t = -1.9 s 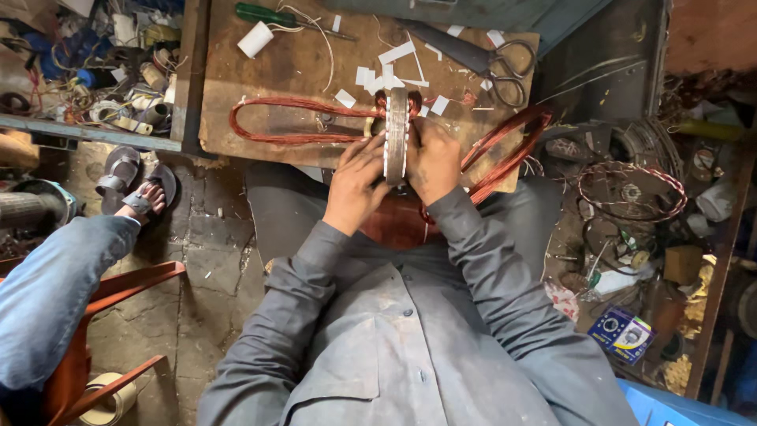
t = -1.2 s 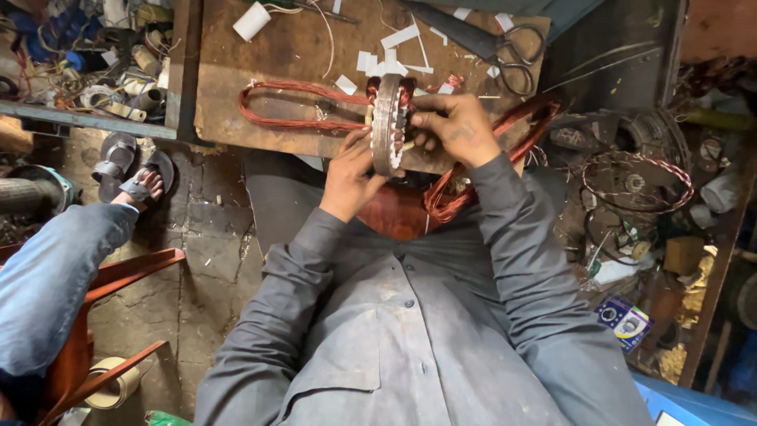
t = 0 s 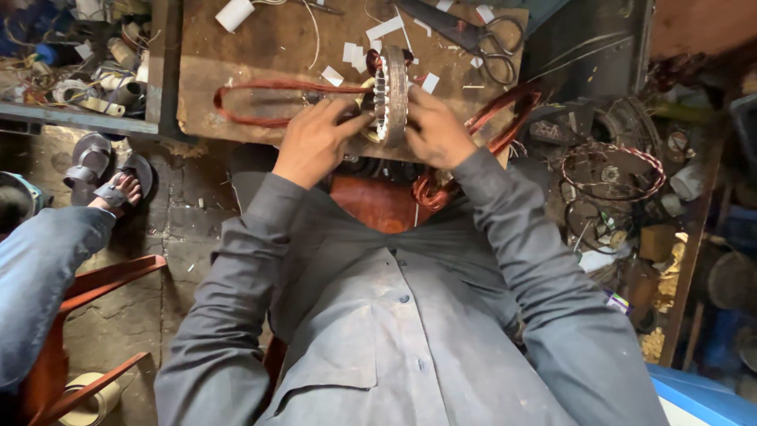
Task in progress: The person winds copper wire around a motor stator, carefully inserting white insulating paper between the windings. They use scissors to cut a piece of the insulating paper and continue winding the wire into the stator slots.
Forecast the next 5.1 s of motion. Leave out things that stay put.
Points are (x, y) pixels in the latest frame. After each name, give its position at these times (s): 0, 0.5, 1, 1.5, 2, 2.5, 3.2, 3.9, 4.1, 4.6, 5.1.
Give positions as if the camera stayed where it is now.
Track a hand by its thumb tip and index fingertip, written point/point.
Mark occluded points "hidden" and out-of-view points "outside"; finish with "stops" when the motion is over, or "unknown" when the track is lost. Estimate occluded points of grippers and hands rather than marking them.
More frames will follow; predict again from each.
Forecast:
copper wire coil: (290, 103) (292, 97) (301, 106) (303, 107) (346, 116) (369, 127) (372, 102) (373, 110) (368, 115) (367, 112) (400, 120)
left hand: (343, 134)/(372, 113) (319, 132)/(341, 111) (280, 145)/(262, 129) (342, 130)/(356, 103) (336, 146)/(338, 155) (372, 104)/(377, 92) (357, 98)/(363, 88) (385, 101)/(379, 80) (377, 100)/(370, 83) (370, 97)/(365, 85) (364, 105)/(363, 78)
right hand: (407, 132)/(390, 102) (407, 144)/(379, 111) (409, 143)/(381, 114) (409, 145)/(384, 112) (409, 146)/(384, 110) (409, 127)/(394, 103) (423, 94)/(427, 73) (421, 106)/(417, 84) (419, 94)/(424, 84) (401, 98)/(410, 82) (404, 105)/(405, 90)

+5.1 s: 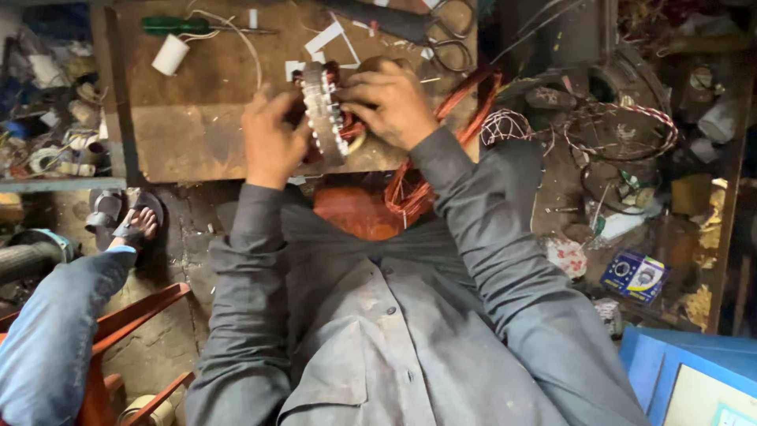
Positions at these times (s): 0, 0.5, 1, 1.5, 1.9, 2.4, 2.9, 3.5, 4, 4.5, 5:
round metal motor stator: (322, 114) (326, 110) (325, 110) (326, 107) (334, 108) (339, 110) (339, 110) (318, 108) (322, 114) (324, 110) (322, 117)
copper wire coil: (347, 124) (319, 145) (316, 149) (302, 138) (317, 143) (323, 145) (322, 144) (278, 106) (278, 110) (284, 101) (278, 108)
left hand: (307, 117)/(297, 92) (306, 109)/(305, 95) (314, 119)/(299, 94) (320, 100)/(296, 55) (302, 101)/(300, 51) (309, 104)/(303, 58) (326, 107)/(314, 60) (300, 140)/(298, 115) (292, 149)/(303, 121) (312, 128)/(319, 121) (308, 139)/(308, 120)
right hand: (347, 109)/(344, 93) (344, 103)/(347, 87) (346, 102)/(347, 80) (347, 102)/(350, 79) (341, 96)/(347, 75) (360, 101)/(359, 81) (358, 95)/(372, 85) (358, 142)/(337, 116) (352, 148)/(333, 113) (355, 125)/(345, 117) (349, 137)/(349, 127)

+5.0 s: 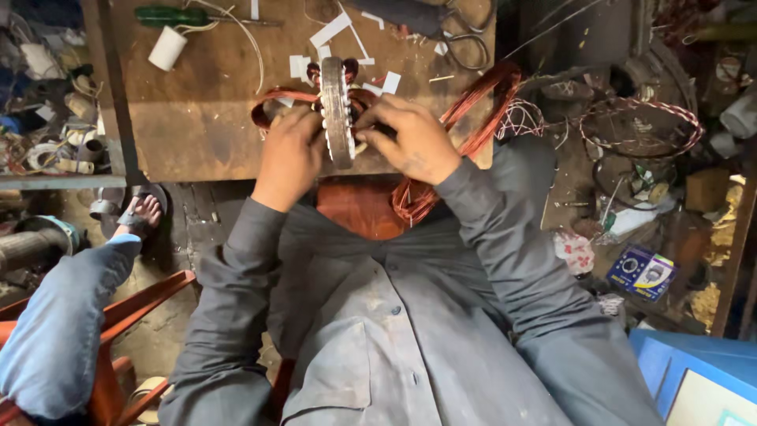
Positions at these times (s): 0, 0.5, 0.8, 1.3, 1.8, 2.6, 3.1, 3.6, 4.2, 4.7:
copper wire coil: (290, 103) (291, 99) (285, 102) (281, 106) (280, 105) (273, 103) (273, 104) (277, 97) (302, 107) (307, 108)
left hand: (321, 134)/(321, 115) (328, 136)/(327, 116) (319, 136)/(308, 133) (325, 140)/(323, 122) (314, 151)/(308, 142) (303, 145)/(302, 138) (298, 158)/(317, 142) (297, 146)/(303, 142) (310, 112)/(305, 94) (316, 111)/(308, 90)
right hand: (364, 136)/(364, 125) (362, 139)/(364, 124) (368, 144)/(366, 130) (360, 142)/(364, 124) (355, 147)/(356, 132) (353, 150)/(356, 136) (355, 144)/(358, 129) (355, 146)/(360, 129) (353, 115)/(364, 92) (359, 109)/(362, 76)

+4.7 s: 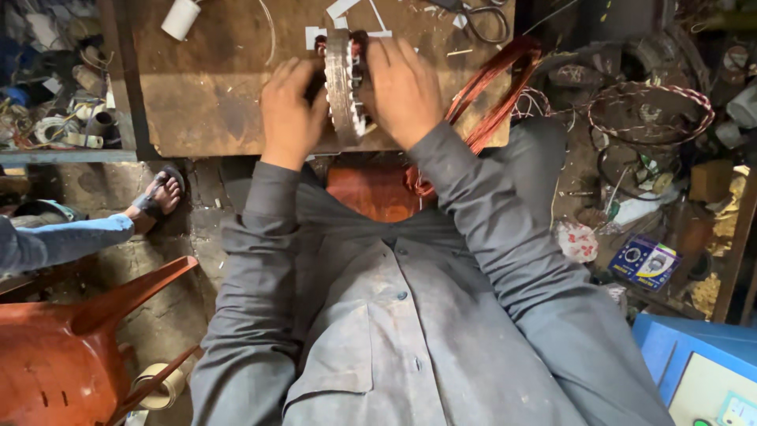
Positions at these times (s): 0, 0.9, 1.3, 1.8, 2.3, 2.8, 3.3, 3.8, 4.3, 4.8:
round metal motor stator: (343, 89) (348, 85) (355, 85) (359, 87) (356, 79) (363, 82) (367, 74) (377, 74) (383, 71) (379, 76)
copper wire coil: (317, 85) (321, 90) (328, 92) (329, 90) (296, 86) (293, 89) (296, 85) (307, 87) (321, 90) (298, 111)
left hand: (325, 90)/(318, 66) (330, 82)/(325, 66) (338, 85)/(331, 71) (334, 80)/(327, 63) (334, 126)/(334, 112) (333, 129)/(345, 114) (333, 126)/(340, 112) (333, 143)/(328, 115) (307, 133)/(302, 109) (234, 120)/(246, 63)
right hand: (370, 88)/(374, 52) (364, 82)/(379, 53) (376, 75)/(380, 44) (374, 75)/(385, 59) (380, 96)/(375, 68) (387, 96)/(378, 68) (397, 98)/(378, 66) (381, 128)/(358, 103) (377, 134)/(362, 104) (386, 136)/(356, 106)

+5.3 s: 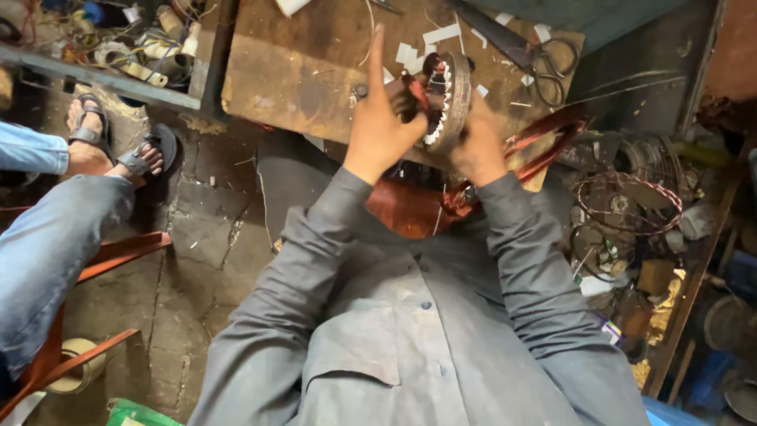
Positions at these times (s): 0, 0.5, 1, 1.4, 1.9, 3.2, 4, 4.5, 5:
round metal motor stator: (448, 102) (449, 102) (451, 102) (452, 104) (456, 105) (457, 104) (466, 92) (476, 98) (472, 107)
copper wire coil: (416, 95) (426, 103) (434, 104) (436, 107) (437, 102) (439, 105) (445, 95) (457, 100) (452, 107)
left hand: (419, 112)/(374, 33) (413, 94)/(405, 66) (420, 100)/(422, 76) (428, 98)/(432, 87) (426, 105)/(422, 87) (428, 107)/(426, 88) (436, 98)/(432, 83) (443, 104)/(440, 79) (444, 115)/(433, 90)
right hand: (444, 134)/(434, 94) (436, 108)/(434, 97) (469, 109)/(465, 104) (453, 102)/(462, 88) (452, 112)/(454, 94) (476, 105)/(484, 82) (467, 105)/(471, 98) (506, 79)/(490, 73) (467, 107)/(477, 88)

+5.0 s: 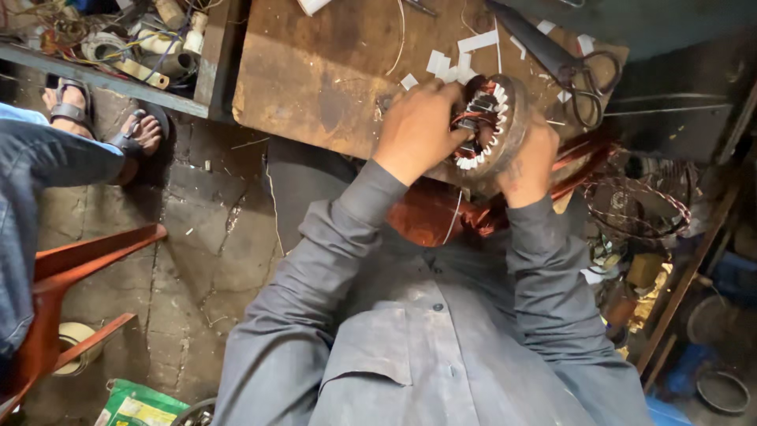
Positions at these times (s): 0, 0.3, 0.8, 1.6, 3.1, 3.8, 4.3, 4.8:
round metal motor stator: (493, 127) (491, 127) (487, 125) (474, 127) (486, 128) (484, 129) (488, 131) (481, 124)
copper wire coil: (472, 124) (472, 123) (469, 123) (455, 132) (466, 132) (467, 129) (470, 131) (463, 126)
left hand: (463, 133)/(454, 105) (457, 121)/(458, 98) (458, 127)/(450, 100) (456, 123)/(456, 109) (455, 124)/(459, 111) (460, 121)/(439, 124) (457, 127)/(443, 125) (459, 124)/(456, 110)
right hand: (488, 125)/(501, 106) (491, 128)/(497, 106) (489, 131)/(498, 112) (480, 139)/(489, 119) (470, 126)/(478, 110) (466, 140)/(477, 115) (474, 127)/(480, 110) (502, 140)/(497, 116)

